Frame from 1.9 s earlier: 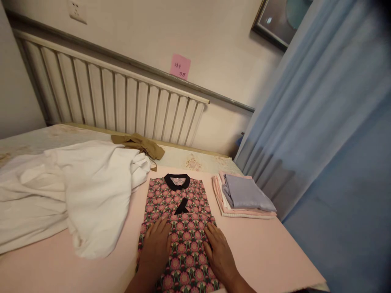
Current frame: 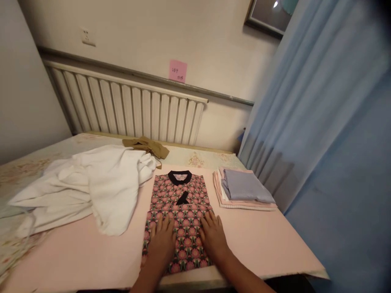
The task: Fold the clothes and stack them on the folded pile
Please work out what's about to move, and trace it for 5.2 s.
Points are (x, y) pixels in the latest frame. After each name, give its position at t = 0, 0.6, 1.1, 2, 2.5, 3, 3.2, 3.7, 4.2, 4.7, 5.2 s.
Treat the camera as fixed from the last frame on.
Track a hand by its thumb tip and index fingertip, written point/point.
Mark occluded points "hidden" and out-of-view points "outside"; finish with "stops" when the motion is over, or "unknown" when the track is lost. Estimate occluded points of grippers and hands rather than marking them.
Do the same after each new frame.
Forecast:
pink floral patterned top with black collar: (181, 220) (181, 220) (181, 220) (188, 233) (196, 239) (187, 224) stops
left hand: (172, 230)/(175, 219) (177, 247)/(178, 230) (166, 267)/(169, 242) (143, 289)/(154, 271) (153, 255)/(154, 251) (162, 195)/(161, 201) (161, 206)/(160, 209) (160, 210)/(160, 214) (158, 236)/(157, 221) (154, 239)/(156, 223) (180, 224)/(181, 211)
right hand: (201, 228)/(198, 218) (194, 249)/(192, 232) (208, 266)/(203, 242) (237, 264)/(228, 254) (247, 244)/(242, 244) (210, 195)/(209, 198) (211, 200)/(210, 203) (212, 204)/(210, 203) unknown

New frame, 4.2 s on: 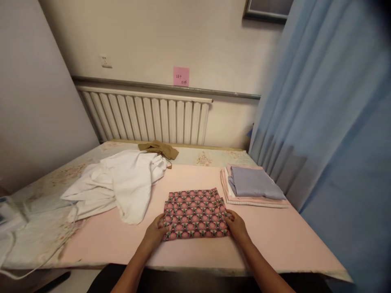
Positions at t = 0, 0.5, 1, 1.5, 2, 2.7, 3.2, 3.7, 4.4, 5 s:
left hand: (168, 226)/(167, 214) (164, 229)/(166, 216) (187, 217)/(187, 206) (196, 221)/(194, 210) (195, 221)/(194, 210) (194, 221)/(194, 210) (188, 222)/(187, 209) (184, 221)/(182, 210) stops

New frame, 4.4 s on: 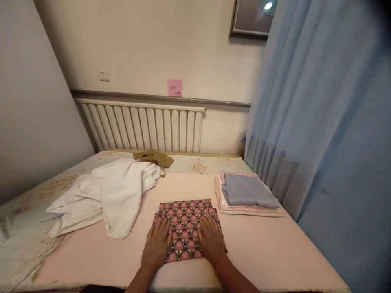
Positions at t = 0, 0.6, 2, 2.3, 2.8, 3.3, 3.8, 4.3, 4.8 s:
left hand: (172, 233)/(171, 221) (171, 233)/(171, 221) (171, 233)/(171, 221) (171, 234)/(171, 221) (171, 233)/(171, 221) (171, 233)/(171, 221) (171, 233)/(171, 221) (166, 232)/(164, 220) (191, 241)/(192, 227)

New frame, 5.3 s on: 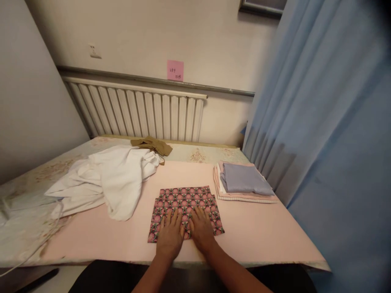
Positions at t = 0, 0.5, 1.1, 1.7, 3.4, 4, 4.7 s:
pink floral patterned top with black collar: (186, 212) (186, 212) (186, 212) (186, 212) (185, 214) (189, 198) (244, 167)
left hand: (181, 226)/(182, 212) (179, 225)/(180, 212) (170, 223)/(168, 211) (168, 223)/(167, 212) (164, 209)/(159, 215) (176, 189)/(175, 184) (231, 160)/(229, 157)
right hand: (191, 220)/(190, 211) (188, 225)/(189, 212) (204, 221)/(204, 211) (205, 221)/(204, 212) (212, 206)/(215, 213) (217, 187)/(213, 184) (267, 163)/(263, 160)

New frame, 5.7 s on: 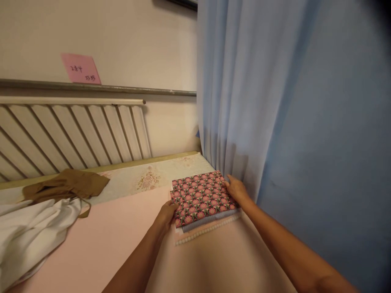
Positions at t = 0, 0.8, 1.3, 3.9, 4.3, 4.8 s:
olive-brown garment: (68, 184) (68, 184) (68, 184) (66, 236) (68, 251) (71, 274)
left hand: (182, 204)/(182, 199) (143, 282)/(141, 279) outside outside outside outside
right hand: (223, 181)/(222, 178) (196, 203)/(195, 193) (161, 266)/(159, 254) (104, 244)/(114, 249) unknown

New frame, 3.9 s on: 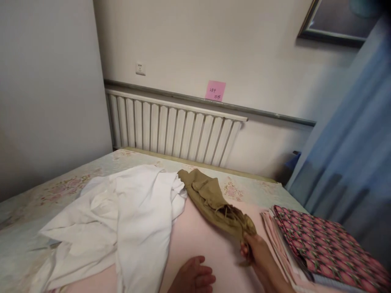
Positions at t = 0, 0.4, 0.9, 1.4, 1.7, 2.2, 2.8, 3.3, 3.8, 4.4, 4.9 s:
olive-brown garment: (214, 205) (218, 218) (226, 240) (235, 268) (238, 271) outside outside outside outside (239, 266) (219, 222)
left hand: (199, 257)/(203, 260) (199, 258)/(207, 255) (201, 258)/(203, 250) (202, 260)/(207, 248) (209, 271)/(212, 258) outside outside/(206, 285) outside (201, 272)/(200, 251) (202, 277)/(199, 272) (196, 256)/(190, 244)

